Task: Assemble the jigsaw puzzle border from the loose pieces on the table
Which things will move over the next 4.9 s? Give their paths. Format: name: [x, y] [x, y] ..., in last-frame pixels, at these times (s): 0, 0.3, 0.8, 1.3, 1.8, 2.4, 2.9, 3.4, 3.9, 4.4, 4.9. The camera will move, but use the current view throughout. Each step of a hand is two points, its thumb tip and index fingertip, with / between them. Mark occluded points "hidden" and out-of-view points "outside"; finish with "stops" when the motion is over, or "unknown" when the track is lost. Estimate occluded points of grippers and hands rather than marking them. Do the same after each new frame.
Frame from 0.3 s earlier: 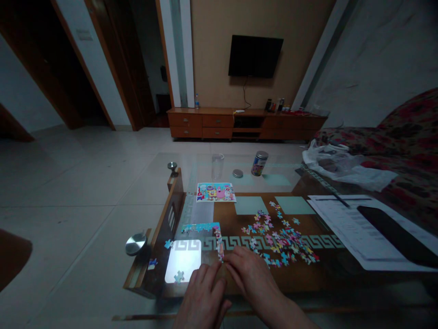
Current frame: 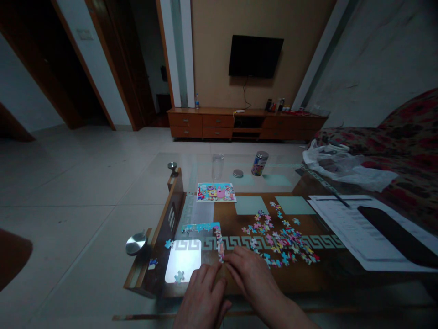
left hand: [219, 294]/[224, 283] [218, 295]/[224, 286] [220, 292]/[224, 287] [218, 291]/[224, 288] [217, 292]/[225, 288] [233, 299]/[228, 287] [234, 298]/[228, 286] [231, 292]/[242, 289] [247, 263]/[255, 261] [248, 244]/[254, 245] [249, 245]/[255, 245]
right hand: [231, 266]/[222, 266] [232, 265]/[224, 269] [231, 265]/[225, 268] [231, 266]/[224, 269] [230, 268]/[223, 270] [231, 293]/[233, 304] [238, 310]/[246, 320] [242, 320]/[245, 320] outside outside outside

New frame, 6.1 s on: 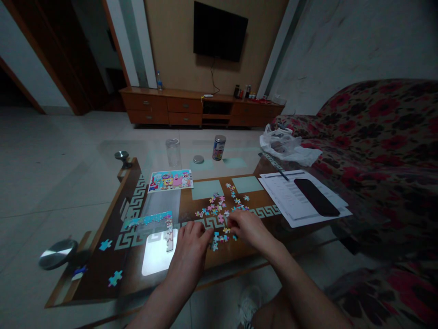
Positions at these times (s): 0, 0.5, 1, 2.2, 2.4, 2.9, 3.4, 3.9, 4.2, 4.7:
left hand: [202, 241]/[214, 232] [198, 245]/[206, 248] [209, 250]/[211, 246] [209, 260]/[213, 256] [209, 257]/[212, 254] [203, 252]/[210, 251] [200, 246]/[207, 246] [219, 273]/[226, 268] [225, 275]/[228, 271] [229, 275]/[227, 273]
right hand: [235, 229]/[231, 230] [231, 238]/[226, 238] [231, 239]/[227, 238] [233, 222]/[229, 226] [234, 220]/[231, 223] [256, 211]/[251, 212] [252, 213]/[247, 214] [236, 221]/[233, 221] [227, 217]/[223, 217] [220, 224]/[211, 212]

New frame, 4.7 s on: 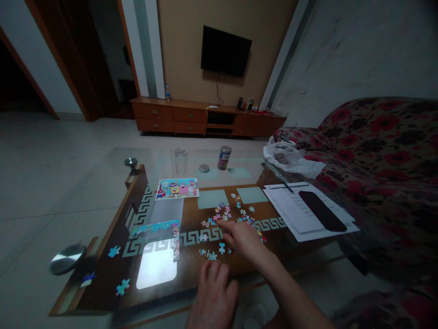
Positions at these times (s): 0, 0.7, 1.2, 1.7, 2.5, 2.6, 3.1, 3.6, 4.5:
right hand: [226, 235]/[217, 222] [234, 215]/[229, 211] [231, 223]/[224, 218] [232, 220]/[224, 214] [214, 231]/[203, 225] [215, 228]/[207, 227] [213, 227]/[207, 226] [208, 225]/[207, 227] [204, 229]/[202, 227]

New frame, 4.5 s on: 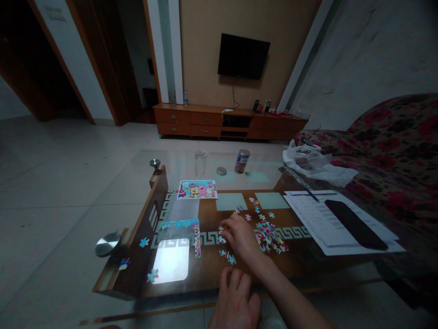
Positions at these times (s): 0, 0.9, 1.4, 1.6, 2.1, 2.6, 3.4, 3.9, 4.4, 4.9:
small pink jigsaw piece: [221, 228] [220, 227] [220, 228] [221, 229] [206, 238] [188, 246] [193, 248] [193, 249] [192, 252] [192, 254]
left hand: [253, 296]/[253, 300] [250, 297]/[253, 302] [251, 300]/[252, 304] [250, 295]/[248, 299] [195, 245]/[199, 238] [184, 245]/[187, 249] [191, 250]/[194, 254] [192, 250]/[194, 252] [185, 255]/[190, 252] [188, 254]/[191, 254]
right hand: [223, 231]/[221, 229] [225, 229]/[218, 224] [225, 231]/[221, 226] [226, 230]/[222, 229] [209, 235]/[206, 236] [203, 242]/[197, 241] [206, 242]/[200, 242] [207, 244]/[200, 245] [207, 245]/[201, 247] [204, 248]/[201, 249]

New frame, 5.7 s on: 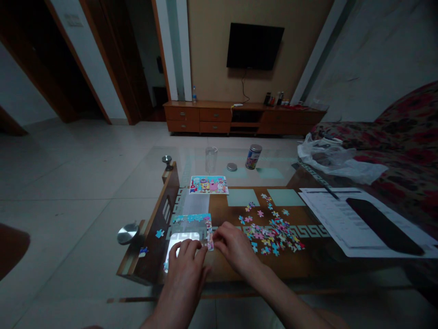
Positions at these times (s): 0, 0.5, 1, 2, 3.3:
left hand: [200, 263]/[208, 250] [199, 246]/[202, 245] [198, 244]/[202, 245] [198, 240]/[202, 242] [187, 270]/[198, 275]

